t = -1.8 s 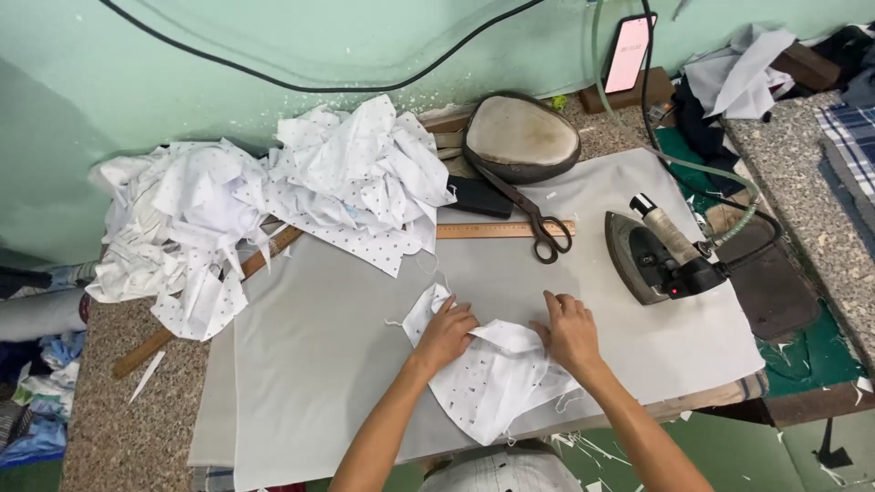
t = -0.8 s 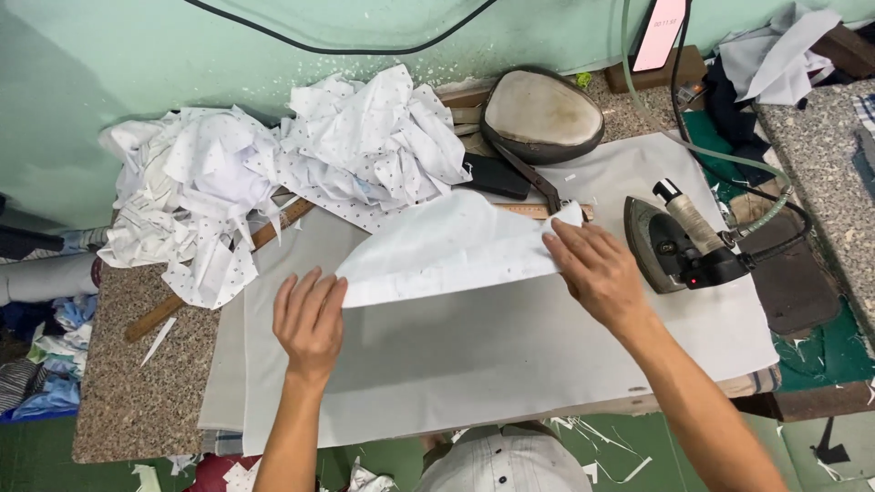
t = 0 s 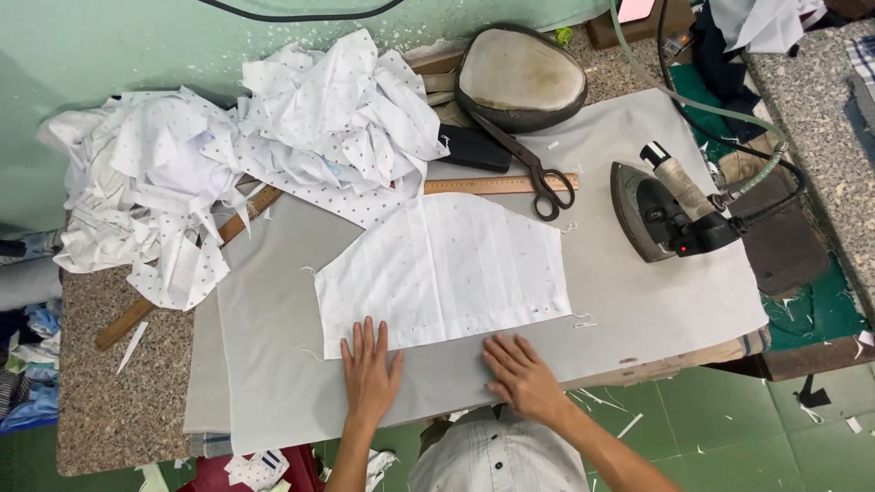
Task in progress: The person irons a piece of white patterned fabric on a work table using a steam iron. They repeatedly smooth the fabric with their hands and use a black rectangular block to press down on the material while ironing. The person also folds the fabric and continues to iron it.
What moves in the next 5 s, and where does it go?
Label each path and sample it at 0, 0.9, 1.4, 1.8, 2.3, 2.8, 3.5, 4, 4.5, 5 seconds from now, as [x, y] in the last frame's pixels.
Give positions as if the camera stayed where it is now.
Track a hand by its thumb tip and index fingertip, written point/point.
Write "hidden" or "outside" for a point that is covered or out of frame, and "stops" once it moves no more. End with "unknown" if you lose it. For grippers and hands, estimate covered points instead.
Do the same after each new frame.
white patterned fabric sleeve piece: [440, 273] [443, 313] stops
steam iron: [667, 209] [667, 209] [668, 207] [666, 227] [506, 352] [576, 322] [575, 315] stops
black rectangular block: [473, 149] [473, 149] [473, 149] [473, 149] [473, 149] [473, 149] [473, 149] [473, 149] [483, 149] [518, 145]
large dark scissors: [533, 168] [533, 168] [533, 168] [533, 168] [533, 168] [533, 168] [533, 168] [561, 175] [585, 173] [585, 173]
left hand: [401, 352]/[382, 322] [389, 400]/[366, 368] [463, 316]/[440, 284] [536, 345]/[507, 308] [411, 344]/[383, 316] [405, 347]/[379, 317] [483, 225]/[483, 207] [563, 194]/[573, 170] [495, 161]/[470, 133] [513, 167]/[515, 125]
right hand: [485, 386]/[481, 351] [541, 382]/[543, 340] [663, 188]/[682, 189] [647, 204]/[672, 207] [481, 348]/[492, 331] [565, 302]/[590, 296] [557, 286]/[584, 286] stops

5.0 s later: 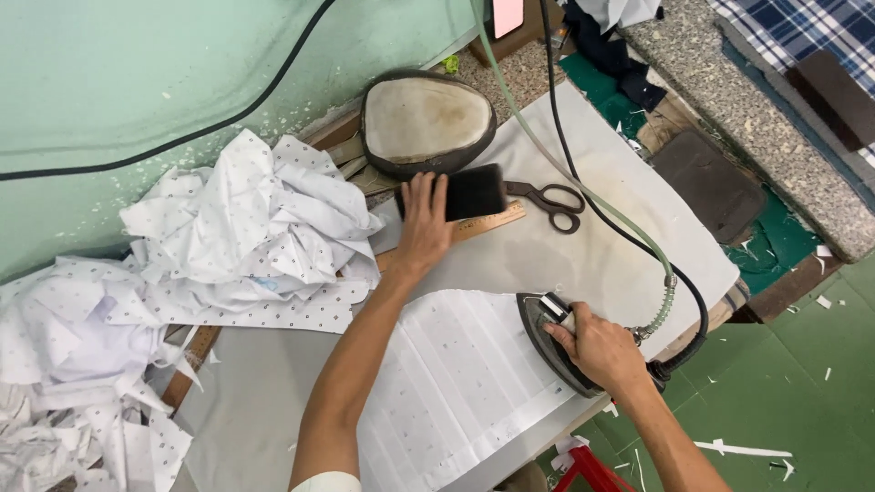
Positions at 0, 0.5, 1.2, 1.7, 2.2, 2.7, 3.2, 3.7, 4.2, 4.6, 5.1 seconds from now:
steam iron: [571, 342] [575, 344] [487, 328] [469, 309] [535, 321] [621, 294] [627, 289] [619, 305] outside outside outside
black rectangular block: [455, 194] [334, 321] [266, 434] stops
left hand: [458, 215]/[445, 175] [351, 344]/[312, 322] [415, 395]/[385, 376] [399, 395]/[367, 379] [397, 394]/[366, 379] [414, 391]/[378, 377] [592, 383]/[553, 346] [477, 443]/[432, 424] outside outside outside
right hand: [549, 329]/[574, 316] [552, 335]/[577, 322] [462, 329]/[470, 302] [447, 304]/[459, 291] [515, 315]/[531, 300] [593, 280]/[618, 262] [602, 273]/[633, 258] [588, 297]/[596, 257] outside/[388, 482] outside outside

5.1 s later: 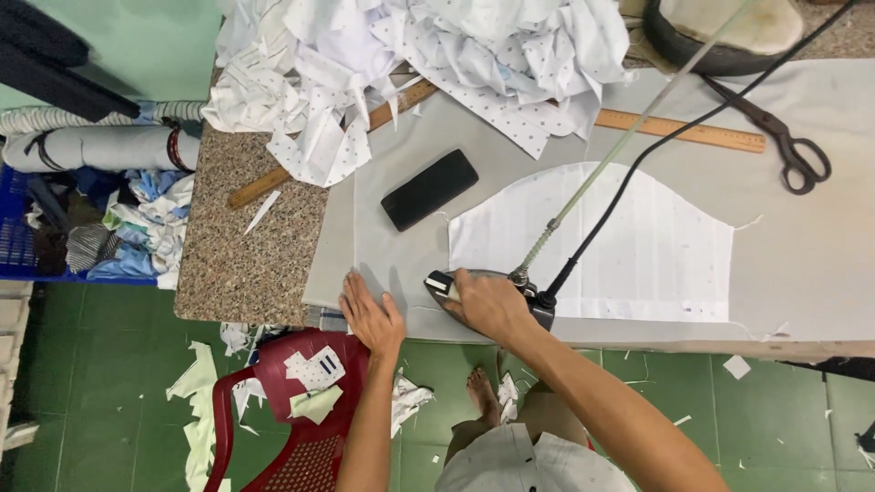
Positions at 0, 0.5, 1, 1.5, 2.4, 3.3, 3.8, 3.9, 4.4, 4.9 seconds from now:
steam iron: [484, 301] [639, 305] [692, 303] [700, 300] [648, 194] [647, 179] [648, 175] [661, 184] [741, 222] [736, 225]
pile of white dotted fabric: [517, 57] [517, 57] [517, 57] [517, 57] [517, 57] [522, 4] [515, 18] stops
left hand: [383, 291]/[357, 274] [527, 270]/[493, 245] [503, 266]/[472, 246] [496, 266]/[465, 244] [573, 195]/[556, 168] [591, 87]/[556, 68] [603, 215]/[576, 182] [605, 217]/[576, 185] [606, 216]/[575, 185] [519, 200]/[498, 174]
right hand: [447, 309]/[466, 289] [610, 312]/[620, 286] [670, 321]/[675, 300] [671, 318]/[676, 299] [630, 169]/[650, 178] [627, 154]/[648, 166] [624, 143]/[645, 155] [641, 153]/[660, 164] [725, 187]/[747, 205] [728, 186]/[751, 202]

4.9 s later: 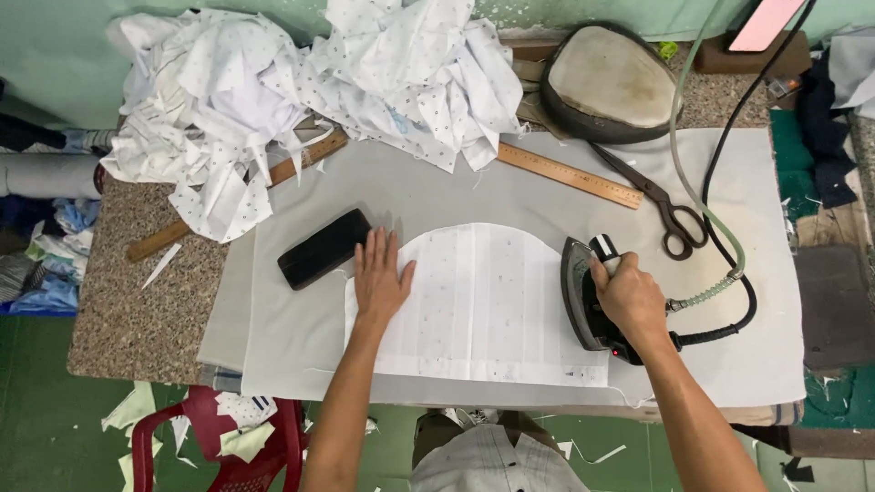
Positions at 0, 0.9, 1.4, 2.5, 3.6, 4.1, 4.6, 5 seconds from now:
steam iron: [604, 298] [608, 301] [573, 303] [368, 293] [410, 219] [409, 222] [416, 222] [396, 277]
black rectangular block: [324, 249] [367, 292] [338, 337] [235, 321] [235, 332] stops
left hand: [414, 261]/[395, 234] [378, 324]/[357, 294] [351, 359]/[328, 339] [254, 329]/[227, 329] [361, 285]/[351, 274] [384, 401]/[343, 421] [314, 397]/[317, 378] [305, 321]/[300, 306]
right hand: [595, 262]/[621, 274] [592, 265]/[619, 272] [550, 283]/[572, 265] [342, 302]/[354, 288] [378, 194]/[408, 201] [373, 195]/[406, 196] [380, 193]/[418, 188] [368, 250]/[405, 245]

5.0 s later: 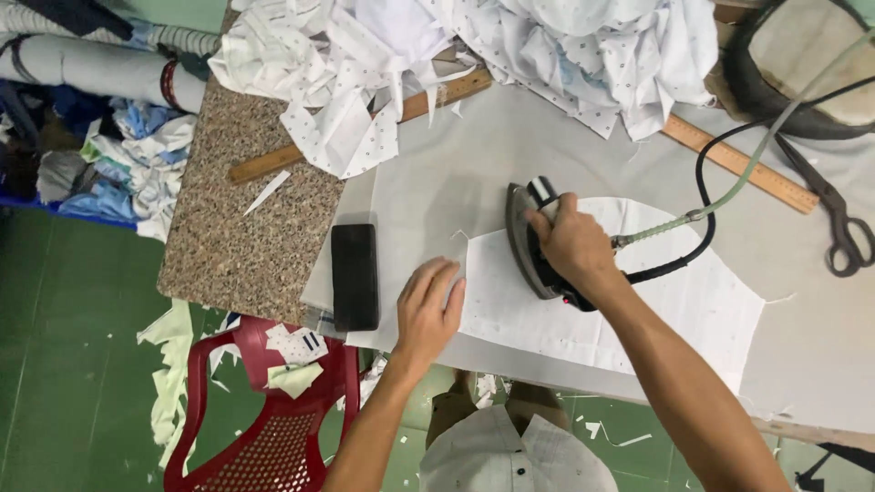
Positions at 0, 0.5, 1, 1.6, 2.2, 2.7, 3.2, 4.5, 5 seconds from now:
steam iron: [552, 246] [540, 260] [538, 242] [561, 337] [526, 328] [510, 324] [511, 327] [492, 328] [494, 319]
black rectangular block: [355, 276] [355, 276] [355, 276] [355, 276] [355, 276] [353, 349] [613, 428] [603, 355] [599, 359]
left hand: [465, 280]/[460, 263] [477, 263]/[467, 230] [447, 280]/[434, 253] [476, 334]/[469, 309] [422, 314]/[401, 292] [370, 352]/[341, 343] [636, 453]/[609, 413] [626, 370]/[632, 346] [592, 368]/[630, 340]
right hand: [530, 212]/[562, 213] [515, 240]/[544, 241] [508, 222]/[535, 217] [532, 351]/[539, 320] [500, 341]/[516, 318] [478, 335]/[493, 312] [472, 336]/[488, 311] [453, 341]/[473, 316] [452, 339]/[466, 307]

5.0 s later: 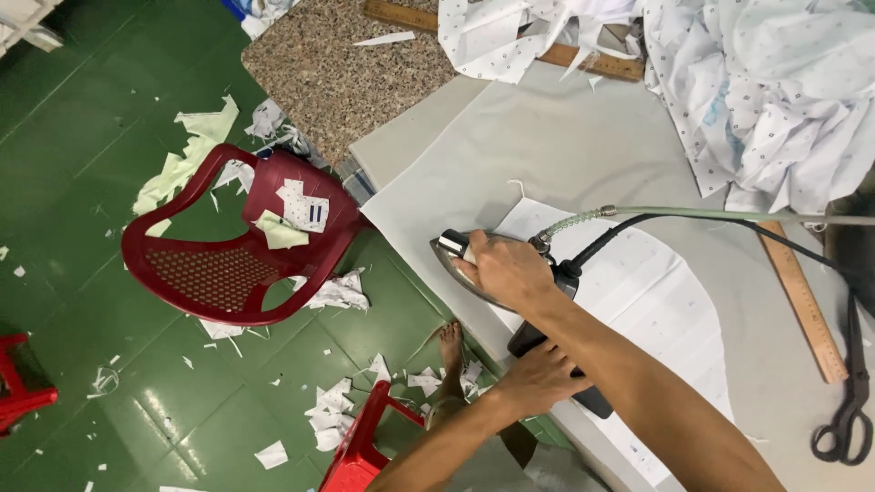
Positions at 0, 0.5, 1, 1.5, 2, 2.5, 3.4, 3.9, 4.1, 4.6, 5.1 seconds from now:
steam iron: [500, 271] [519, 232] [526, 208] [528, 192] [537, 195] [621, 211] [723, 335] [718, 348] [719, 375] [744, 395] [776, 419]
black rectangular block: [561, 369] [480, 301] [485, 280] [486, 274] [488, 276] [492, 281] [589, 242] [591, 242] [588, 243] [588, 241] [554, 228]
left hand: [547, 375]/[598, 372] [490, 331]/[503, 294] [493, 305]/[510, 276] [495, 302]/[512, 271] [496, 301]/[512, 273] [497, 309]/[510, 277] [594, 259]/[611, 226] [599, 261]/[612, 227] [598, 261]/[611, 227] [599, 263]/[611, 227] [561, 248]/[576, 215]
right hand: [454, 261]/[483, 245] [479, 221]/[507, 205] [490, 198]/[514, 184] [495, 183]/[515, 169] [501, 179]/[526, 167] [583, 191]/[611, 186] [720, 297]/[735, 322] [737, 311]/[738, 339] [745, 342]/[745, 373] [759, 356]/[763, 388] [778, 387]/[799, 402]

